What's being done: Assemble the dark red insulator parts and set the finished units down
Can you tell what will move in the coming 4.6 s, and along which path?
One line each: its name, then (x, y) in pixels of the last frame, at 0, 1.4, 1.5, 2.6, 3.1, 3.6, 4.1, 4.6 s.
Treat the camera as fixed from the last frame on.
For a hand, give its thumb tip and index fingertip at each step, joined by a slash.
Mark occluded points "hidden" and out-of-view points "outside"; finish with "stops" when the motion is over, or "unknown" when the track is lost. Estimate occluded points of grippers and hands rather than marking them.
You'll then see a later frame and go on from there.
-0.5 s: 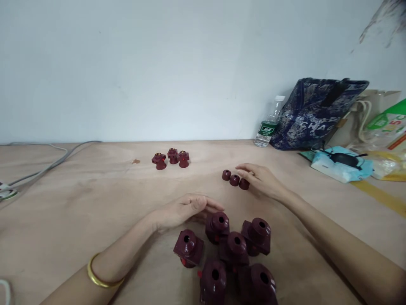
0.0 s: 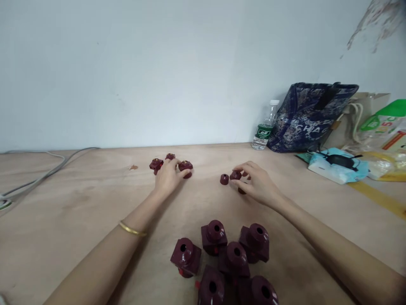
dark red insulator body: (185, 169) (242, 226) stops
dark red insulator body: (156, 166) (156, 166) (156, 166) (209, 190) (209, 190) (211, 192) (217, 214) (217, 214)
dark red insulator body: (170, 158) (170, 158) (170, 158) (170, 158) (170, 158) (170, 158) (170, 158) (189, 169)
small dark red cap: (235, 176) (244, 213) stops
small dark red cap: (242, 189) (242, 189) (243, 188) (224, 185) (225, 186) (226, 189) (218, 205) (218, 205)
small dark red cap: (224, 179) (224, 179) (224, 179) (224, 179) (224, 179) (224, 179) (224, 179) (228, 171)
left hand: (189, 170)/(183, 165) (226, 202)/(229, 205) (212, 190)/(212, 190) (219, 198)/(220, 180) (218, 197)/(220, 181) (224, 200)/(223, 184) (199, 177)/(197, 174) (194, 173)/(190, 162)
right hand: (234, 180)/(231, 174) (242, 183)/(239, 171) (241, 189)/(237, 177) (226, 189)/(216, 181) (225, 194)/(220, 186) (222, 185)/(236, 194) (231, 177)/(227, 169) (232, 178)/(225, 168)

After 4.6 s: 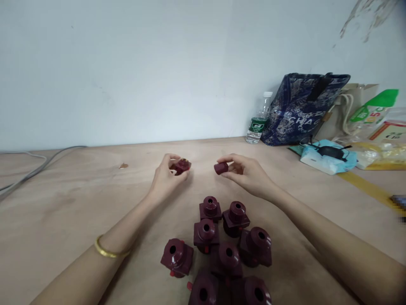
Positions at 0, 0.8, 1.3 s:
dark red insulator body: (181, 167) (199, 180) (180, 218)
small dark red cap: (221, 168) (214, 175) (179, 205)
left hand: (187, 171)/(182, 160) (203, 186)/(210, 170) (182, 210)/(183, 195)
right hand: (225, 175)/(218, 165) (212, 182)/(210, 162) (231, 163)/(226, 156)

